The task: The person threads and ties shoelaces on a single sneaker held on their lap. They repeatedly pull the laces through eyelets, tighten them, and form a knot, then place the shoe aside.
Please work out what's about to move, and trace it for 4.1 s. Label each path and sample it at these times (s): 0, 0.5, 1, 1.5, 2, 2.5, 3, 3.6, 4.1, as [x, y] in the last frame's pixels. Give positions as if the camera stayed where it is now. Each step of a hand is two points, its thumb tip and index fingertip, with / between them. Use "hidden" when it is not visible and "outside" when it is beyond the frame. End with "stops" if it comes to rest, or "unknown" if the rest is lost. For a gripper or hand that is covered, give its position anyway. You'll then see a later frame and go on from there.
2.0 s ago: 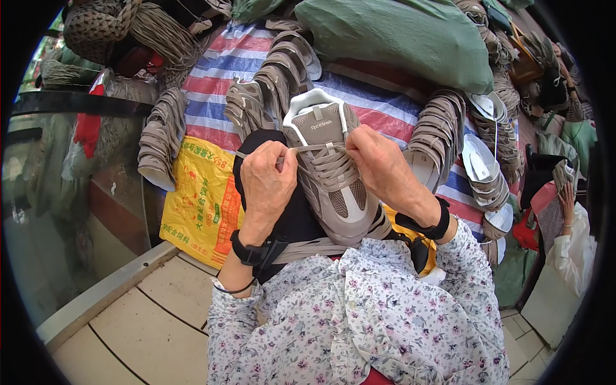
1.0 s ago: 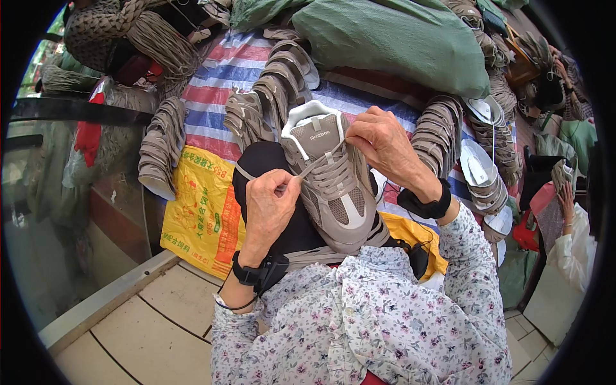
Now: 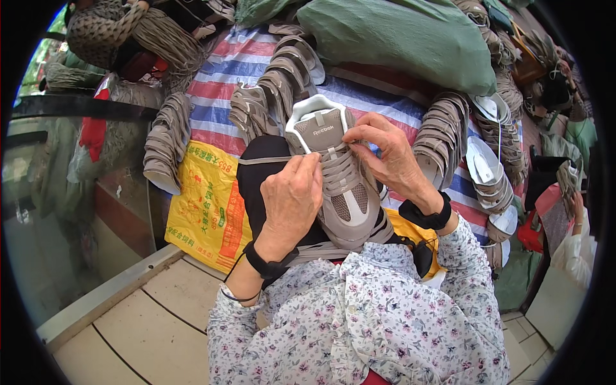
left hand: [317, 165]/[316, 156] [323, 159]/[319, 165] [320, 164]/[318, 165] [299, 159]/[293, 155] [284, 171]/[285, 181] [153, 206]/[157, 196] [81, 260]/[81, 244] [189, 173]/[192, 159] [296, 159]/[298, 165]
right hand: [355, 146]/[350, 139] [358, 147]/[353, 140] [347, 151]/[346, 146] [367, 140]/[366, 133] [380, 129]/[379, 126] [429, 113]/[419, 107] [494, 128]/[490, 121] [422, 136]/[417, 135] [358, 142]/[352, 138]

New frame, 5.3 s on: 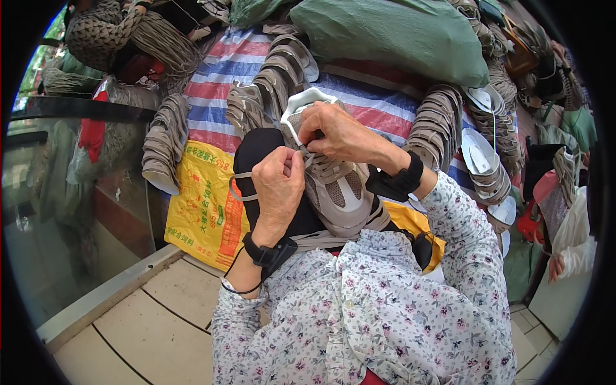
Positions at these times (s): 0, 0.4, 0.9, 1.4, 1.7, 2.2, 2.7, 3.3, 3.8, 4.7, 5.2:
flat taupe shoelace: [321, 162] [323, 156] [327, 148] [323, 146] [331, 143] [337, 148] [335, 149] [324, 142] [326, 139] [322, 138] [311, 143]
left hand: [300, 149]/[295, 157] [296, 152]/[293, 151] [308, 149]/[302, 150] [293, 151]/[298, 146] [312, 143]/[319, 136] [329, 131]/[334, 123] [332, 135]/[335, 130] [292, 129]/[294, 126] [203, 154]/[204, 151] [81, 167]/[81, 164] [40, 206]/[40, 177]
right hand: [312, 148]/[309, 143] [322, 130]/[326, 132] [353, 87]/[349, 94] [475, 25]/[466, 21] [421, 57]/[414, 56] [352, 137]/[351, 137] [345, 137]/[345, 138] [349, 141]/[349, 133] [356, 138]/[360, 133] [348, 135]/[331, 122] [325, 138]/[318, 129]

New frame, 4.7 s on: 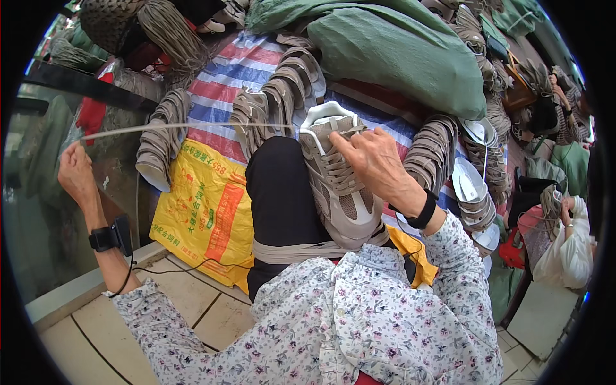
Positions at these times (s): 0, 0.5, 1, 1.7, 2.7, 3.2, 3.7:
flat taupe shoelace: [333, 154] [332, 158] [341, 166] [330, 164] [338, 166] [336, 166] [332, 171]
left hand: [79, 146]/[80, 143] [32, 178]/[37, 147] [225, 219]/[239, 209] [303, 158]/[303, 167] stops
right hand: [356, 154]/[342, 140] [338, 155]/[333, 145] [481, 140]/[471, 125] [462, 170]/[460, 167] [371, 144]/[365, 140] [360, 140]/[356, 138] [326, 153]/[321, 146]

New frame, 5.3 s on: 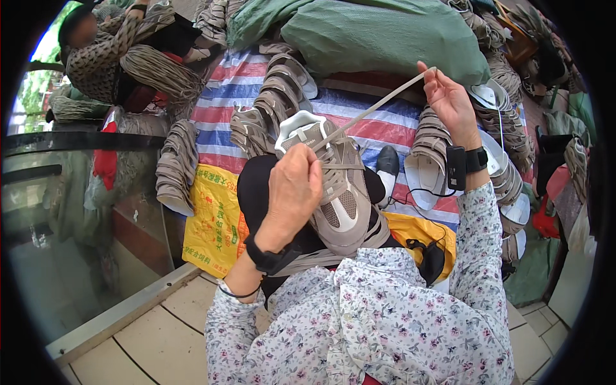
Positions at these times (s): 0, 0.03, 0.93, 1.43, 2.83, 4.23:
flat taupe shoelace: [328, 162] [327, 162] [324, 161] [331, 164] [324, 154] [275, 181]
left hand: [316, 161]/[312, 159] [315, 160]/[311, 159] [314, 149]/[319, 144] [324, 147]/[326, 141] [193, 187]/[193, 185] [79, 233]/[79, 205]
right hand: [439, 72]/[428, 68] [440, 70]/[429, 67] [397, 74]/[392, 67] [343, 147]/[343, 145] [341, 142]/[341, 140] [317, 147]/[316, 144]

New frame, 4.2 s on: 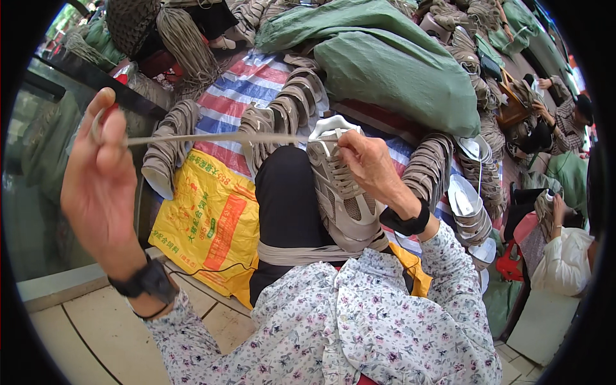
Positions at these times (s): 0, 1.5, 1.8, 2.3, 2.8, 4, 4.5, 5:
flat taupe shoelace: [335, 159] [340, 166] [341, 166] [340, 167] [338, 174] [343, 166] stops
left hand: [89, 138]/[105, 106] [311, 157]/[303, 161] [315, 155]/[307, 157] [310, 158]/[305, 161] [314, 158]/[310, 165] [315, 143]/[316, 141] [321, 177]/[315, 171] [323, 156]/[323, 151]
right hand: [345, 151]/[346, 148] [381, 151]/[376, 148] [365, 147]/[361, 145] [361, 138]/[358, 133] [342, 158]/[336, 158] [420, 96]/[420, 99] [420, 102]/[418, 103] [408, 103]/[407, 99]

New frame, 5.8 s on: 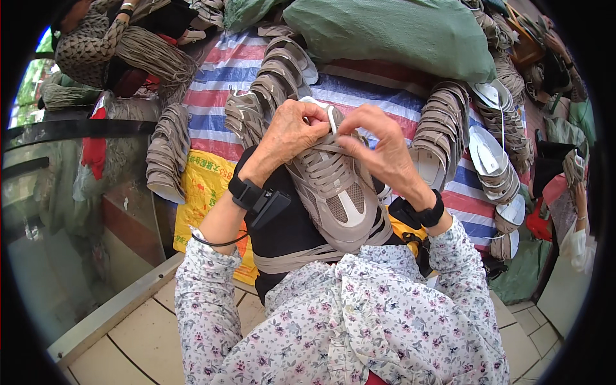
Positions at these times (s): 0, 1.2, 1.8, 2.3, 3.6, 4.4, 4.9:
stack of taupe sneaker uppers: [333, 176] [330, 174] [332, 173] [333, 168] [320, 172] [370, 141] [429, 212]
flat taupe shoelace: [323, 158] [318, 146] [324, 144] [319, 141] [292, 154] [330, 35] hidden
left hand: [328, 126]/[325, 125] [197, 197]/[195, 196] [199, 210]/[199, 209] [198, 194]/[198, 192] [285, 109]/[287, 101] [289, 65]/[285, 28] [365, 141]/[370, 128]
right hand: [341, 143]/[345, 134] [342, 132]/[332, 131] [355, 109]/[347, 106] [375, 158]/[369, 150] [369, 174]/[363, 158] [429, 130]/[407, 103] [443, 191]/[439, 186]

